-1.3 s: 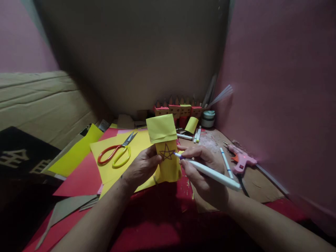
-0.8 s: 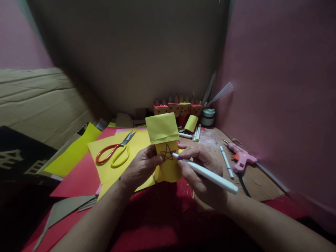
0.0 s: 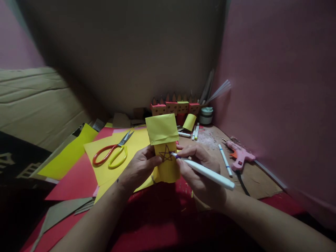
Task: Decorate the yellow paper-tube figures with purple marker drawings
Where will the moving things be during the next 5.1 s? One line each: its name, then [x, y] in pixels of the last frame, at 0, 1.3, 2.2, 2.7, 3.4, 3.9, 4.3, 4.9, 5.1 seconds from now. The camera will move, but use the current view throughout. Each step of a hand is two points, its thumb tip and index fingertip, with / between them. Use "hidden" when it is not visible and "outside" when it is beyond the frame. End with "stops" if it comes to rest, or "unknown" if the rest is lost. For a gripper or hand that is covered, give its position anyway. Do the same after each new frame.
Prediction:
white marker with purple tip: [203, 171] [208, 162] [207, 163] [204, 165] [209, 160] stops
right hand: [179, 162]/[180, 160] [182, 156]/[185, 157] [181, 158]/[183, 159] [180, 160]/[182, 160] [183, 155]/[187, 157] stops

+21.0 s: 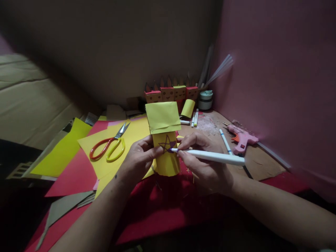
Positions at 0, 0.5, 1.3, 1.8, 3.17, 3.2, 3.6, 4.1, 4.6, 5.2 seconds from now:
right hand: [178, 153]/[182, 153] [178, 150]/[181, 150] [178, 146]/[181, 145] [177, 145]/[180, 143] [179, 146]/[184, 146] [179, 146]/[184, 146] [179, 147]/[184, 149] [180, 145]/[185, 145] [178, 145]/[181, 143] [178, 145]/[181, 144]

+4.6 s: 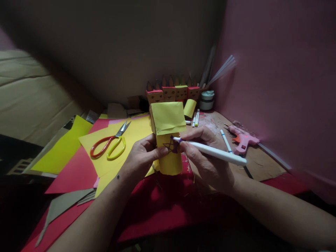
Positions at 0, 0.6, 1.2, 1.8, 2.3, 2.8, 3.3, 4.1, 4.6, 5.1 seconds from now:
right hand: [180, 144]/[183, 142] [180, 144]/[183, 143] [180, 148]/[183, 149] [180, 148]/[183, 147] [180, 144]/[183, 143] [180, 148]/[185, 149] [181, 144]/[184, 144] [180, 146]/[184, 147] [182, 150]/[186, 152] [181, 148]/[185, 150]

